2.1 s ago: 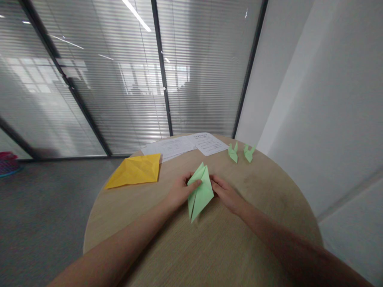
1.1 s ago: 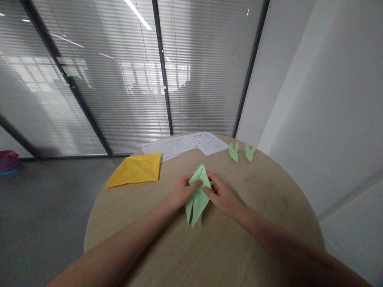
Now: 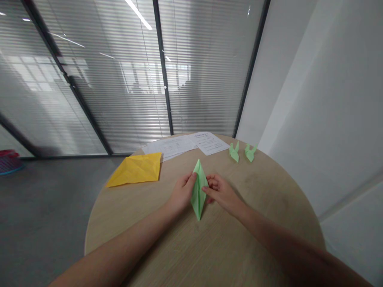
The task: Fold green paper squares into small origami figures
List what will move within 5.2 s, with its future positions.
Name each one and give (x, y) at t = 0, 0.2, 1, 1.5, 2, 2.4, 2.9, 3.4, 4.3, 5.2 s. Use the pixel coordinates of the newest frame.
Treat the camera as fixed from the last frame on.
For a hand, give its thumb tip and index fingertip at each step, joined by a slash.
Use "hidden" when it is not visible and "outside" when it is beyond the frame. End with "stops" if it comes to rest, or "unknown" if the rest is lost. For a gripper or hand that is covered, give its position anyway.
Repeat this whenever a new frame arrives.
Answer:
large green folded paper: (199, 190) (200, 191) (198, 201) (199, 203) (201, 198) (207, 186) (205, 187) stops
left hand: (198, 174)/(201, 182) (198, 174)/(201, 182) (200, 174)/(199, 178) (199, 173)/(199, 175) (187, 164)/(191, 166) (204, 184)/(201, 191) (206, 185)/(205, 186) (203, 183)/(203, 188) (205, 187)/(206, 185) (207, 188)/(207, 183)
right hand: (202, 188)/(205, 182) (202, 189)/(204, 186) (200, 191)/(204, 196) (196, 200)/(198, 200) (200, 196)/(200, 197) (206, 185)/(206, 184) (204, 192)/(206, 193) (203, 198)/(201, 196) (205, 184)/(207, 194) (207, 181)/(208, 194)

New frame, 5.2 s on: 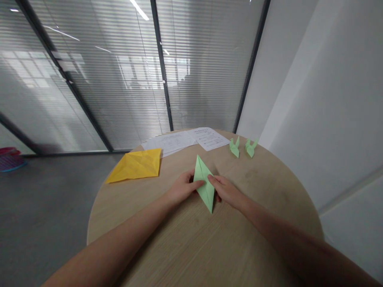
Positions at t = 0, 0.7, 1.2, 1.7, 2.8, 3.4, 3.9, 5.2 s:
left hand: (206, 183)/(207, 178) (202, 177)/(201, 179) (204, 180)/(203, 178) (203, 175)/(205, 181) (203, 177)/(198, 173) (202, 172)/(199, 178) (202, 175)/(203, 175) (203, 176)/(195, 174)
right hand: (206, 176)/(208, 189) (210, 174)/(208, 182) (207, 178)/(204, 180) (204, 181)/(204, 182) (211, 173)/(210, 177) (207, 178)/(208, 178) (209, 176)/(210, 174) (206, 179)/(202, 179)

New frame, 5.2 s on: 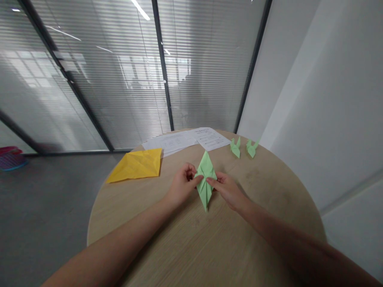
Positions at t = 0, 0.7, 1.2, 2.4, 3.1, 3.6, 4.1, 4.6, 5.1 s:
large green folded paper: (206, 179) (206, 184) (211, 177) (203, 188) (204, 189) (199, 179) (201, 181) (203, 181) (202, 175)
left hand: (204, 177)/(196, 174) (204, 176)/(199, 165) (208, 185)/(207, 171) (206, 183)/(207, 188) (206, 184)/(206, 189) (201, 175)/(199, 181) (202, 176)/(203, 180) (202, 176)/(195, 172) (202, 172)/(204, 179)
right hand: (207, 180)/(203, 180) (205, 183)/(203, 183) (210, 176)/(207, 175) (205, 184)/(207, 189) (209, 176)/(209, 180) (204, 192)/(207, 190) (208, 182)/(204, 180) (205, 185)/(201, 180) (207, 184)/(201, 176)

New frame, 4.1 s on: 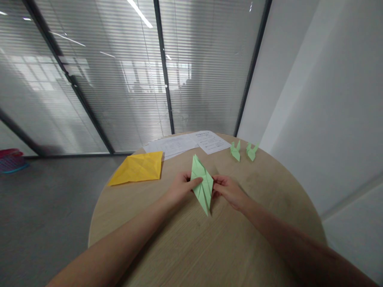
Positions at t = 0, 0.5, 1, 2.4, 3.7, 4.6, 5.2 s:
large green folded paper: (202, 184) (204, 184) (203, 178) (202, 183) (205, 192) (201, 185) (202, 189)
left hand: (203, 179)/(204, 183) (203, 179)/(196, 175) (203, 176)/(205, 182) (205, 181)/(205, 180) (210, 189)/(209, 181) (206, 182)/(202, 174) (208, 185)/(204, 177)
right hand: (209, 185)/(205, 184) (206, 188)/(202, 183) (208, 187)/(202, 179) (212, 183)/(209, 175) (209, 182)/(209, 185) (205, 186)/(207, 191) (208, 184)/(209, 190)

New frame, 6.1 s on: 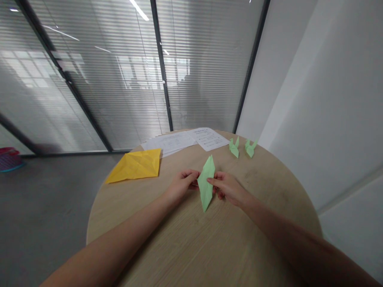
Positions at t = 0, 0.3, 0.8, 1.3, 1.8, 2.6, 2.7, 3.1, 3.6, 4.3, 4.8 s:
large green folded paper: (206, 183) (207, 183) (206, 185) (205, 185) (204, 193) (213, 176) (214, 176) (215, 174) (209, 178) (214, 173) (207, 181)
left hand: (201, 173)/(201, 179) (203, 177)/(204, 177) (205, 179)/(203, 177) (205, 179)/(200, 183) (203, 176)/(201, 180) (206, 185)/(202, 192) (206, 185)/(202, 192) (205, 178)/(204, 184) (209, 193)/(207, 198) (203, 184)/(200, 189) (201, 174)/(201, 179)
right hand: (207, 179)/(209, 182) (206, 179)/(207, 181) (205, 181)/(205, 183) (204, 182)/(204, 185) (202, 191)/(204, 193) (212, 173)/(214, 179) (212, 173)/(215, 178) (213, 171)/(217, 176) (209, 175)/(213, 184) (214, 170)/(217, 176) (206, 178)/(209, 182)

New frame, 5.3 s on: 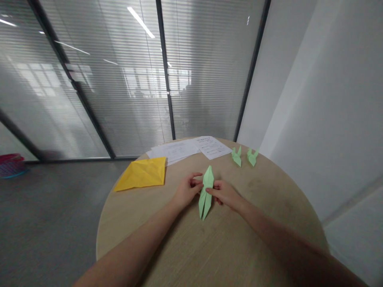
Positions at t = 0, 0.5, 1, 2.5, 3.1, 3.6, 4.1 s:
left hand: (206, 184)/(203, 176) (206, 188)/(207, 184) (206, 187)/(205, 184) (204, 180)/(200, 184) (204, 180)/(200, 185) (203, 181)/(200, 185) (206, 181)/(203, 185)

